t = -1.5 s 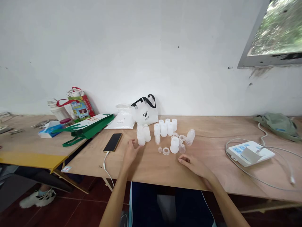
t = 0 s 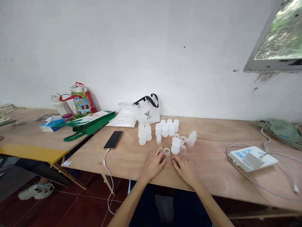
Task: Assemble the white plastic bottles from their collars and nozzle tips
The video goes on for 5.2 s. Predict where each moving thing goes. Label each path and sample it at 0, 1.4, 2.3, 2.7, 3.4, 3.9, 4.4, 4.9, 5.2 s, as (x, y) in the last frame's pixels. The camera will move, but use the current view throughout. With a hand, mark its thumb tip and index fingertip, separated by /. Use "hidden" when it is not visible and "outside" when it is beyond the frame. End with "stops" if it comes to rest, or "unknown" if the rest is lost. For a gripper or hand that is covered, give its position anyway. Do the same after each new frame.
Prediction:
clear nozzle tip: (160, 149) (160, 149) (160, 149) (160, 151) (161, 152) (167, 156) (167, 156) (165, 157) (168, 159)
white plastic collar ring: (167, 152) (167, 152) (167, 152) (167, 152) (169, 155) (171, 154) (169, 156) (168, 158) (169, 160)
left hand: (166, 159)/(166, 157) (166, 159)/(166, 158) (163, 157)/(165, 150) (160, 151)/(162, 149) (161, 150)/(162, 148) (167, 156)/(166, 156) (166, 156)/(165, 155) (167, 157)/(166, 159) (169, 157)/(168, 162)
right hand: (174, 161)/(173, 161) (174, 161)/(173, 161) (174, 161)/(173, 161) (173, 162)/(168, 152) (170, 156)/(172, 160) (173, 155)/(172, 154) (171, 156)/(169, 154) (167, 160)/(165, 156) (170, 156)/(168, 157)

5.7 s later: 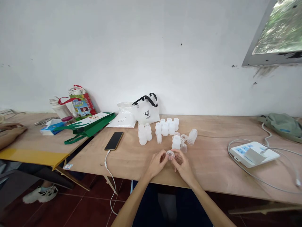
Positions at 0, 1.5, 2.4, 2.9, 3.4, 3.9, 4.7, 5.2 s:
clear nozzle tip: (170, 155) (171, 158) (171, 156) (168, 148) (166, 150) (160, 146) (163, 148) (161, 152)
white plastic collar ring: (170, 155) (171, 158) (171, 156) (169, 151) (167, 150) (161, 147) (165, 151) (165, 152)
white plastic bottle: (176, 143) (176, 143) (176, 143) (176, 143) (176, 144) (176, 156) (174, 159) (173, 155)
left hand: (169, 156)/(169, 160) (170, 156)/(166, 163) (172, 158)/(168, 163) (168, 153)/(166, 153) (168, 154)/(167, 146) (163, 150)/(160, 141) (167, 153)/(163, 148) (167, 151)/(161, 153)
right hand: (171, 157)/(171, 152) (172, 156)/(171, 159) (172, 156)/(171, 156) (175, 154)/(173, 148) (177, 146)/(176, 140) (179, 155)/(180, 150) (172, 160)/(170, 152) (177, 157)/(170, 153)

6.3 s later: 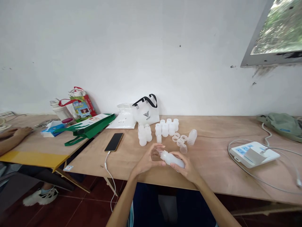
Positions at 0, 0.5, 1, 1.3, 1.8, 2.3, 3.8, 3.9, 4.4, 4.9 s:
left hand: (166, 164)/(164, 148) (166, 160)/(163, 148) (166, 163)/(166, 155) (167, 162)/(169, 153) (165, 151)/(163, 158) (166, 169)/(167, 155) (168, 162)/(167, 154) (167, 163)/(166, 154) (165, 149)/(162, 159) (166, 154)/(162, 157)

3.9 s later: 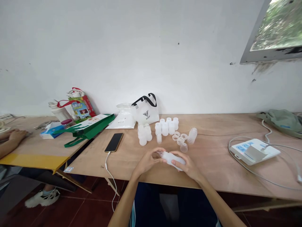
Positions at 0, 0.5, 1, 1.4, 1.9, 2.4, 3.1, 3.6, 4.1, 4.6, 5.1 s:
clear nozzle tip: (160, 154) (160, 155) (160, 155) (160, 150) (161, 148) (171, 141) (169, 145) (162, 151) (163, 147) (143, 139) (128, 136)
white plastic collar ring: (165, 156) (163, 156) (163, 156) (164, 152) (165, 151) (174, 144) (174, 148) (167, 153) (168, 150) (146, 144) (129, 139)
white plastic bottle: (176, 161) (173, 160) (173, 160) (174, 158) (175, 157) (181, 150) (185, 152) (179, 158) (178, 158) (150, 152) (131, 144)
clear bottle cap: (184, 147) (184, 147) (184, 147) (184, 147) (184, 147) (173, 145) (154, 143) (162, 151) (163, 147) (143, 139) (128, 136)
left hand: (168, 163)/(167, 153) (166, 149)/(162, 159) (166, 153)/(162, 156) (166, 157)/(163, 150) (166, 158)/(165, 145) (165, 158)/(165, 151) (155, 143)/(153, 139) (165, 154)/(166, 149) (167, 156)/(165, 142) (148, 144)/(143, 135) (132, 141)/(127, 133)
right hand: (172, 161)/(168, 156) (170, 163)/(167, 154) (169, 164)/(167, 153) (171, 160)/(172, 151) (170, 162)/(169, 153) (179, 152)/(179, 146) (180, 155)/(180, 146) (177, 160)/(173, 150) (175, 156)/(172, 154) (176, 157)/(172, 150) (175, 159)/(173, 155)

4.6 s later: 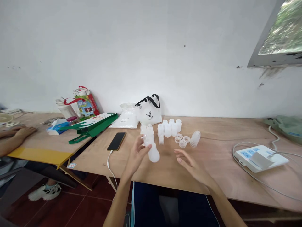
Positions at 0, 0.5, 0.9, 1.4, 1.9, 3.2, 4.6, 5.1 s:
clear nozzle tip: (147, 139) (131, 135) (134, 133) (136, 130) stops
white plastic collar ring: (149, 144) (132, 138) (134, 137) (137, 133) stops
white plastic bottle: (153, 153) (134, 144) (136, 142) (138, 138) stops
clear bottle cap: (147, 139) (131, 135) (134, 133) (136, 130) stops
left hand: (151, 145)/(146, 135) (134, 141)/(130, 133) (136, 143)/(131, 140) (139, 144)/(139, 144) (139, 145)/(139, 140) (167, 159)/(168, 153) stops
right hand: (178, 159)/(174, 152) (178, 161)/(175, 157) (177, 160)/(174, 157) (177, 159)/(174, 158) (177, 159)/(174, 159) (177, 161)/(174, 156) stops

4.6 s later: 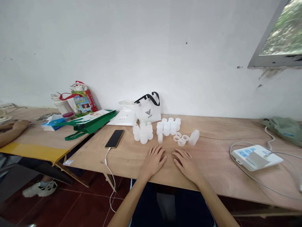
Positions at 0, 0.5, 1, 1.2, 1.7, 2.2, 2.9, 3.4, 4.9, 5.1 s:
white plastic bottle: (173, 129) (173, 129) (173, 129) (173, 129) (173, 129) (173, 129) (173, 129) (174, 128) (177, 159) (177, 159)
white plastic bottle: (177, 124) (177, 124) (177, 124) (177, 124) (177, 124) (177, 124) (177, 124) (177, 125) (174, 147) (174, 147)
left hand: (166, 157)/(167, 151) (166, 157)/(166, 151) (166, 157)/(166, 151) (166, 157)/(166, 151) (165, 156)/(166, 152) (165, 157)/(166, 151) (165, 157)/(166, 152) (165, 157)/(166, 152) (161, 138)/(160, 133) (160, 137)/(160, 133)
right hand: (175, 159)/(172, 154) (176, 159)/(172, 154) (175, 159)/(172, 154) (175, 159)/(172, 155) (175, 159)/(172, 155) (175, 159)/(171, 153) (180, 126)/(174, 124) (175, 126)/(177, 124) (186, 153)/(177, 148) (188, 154)/(180, 149)

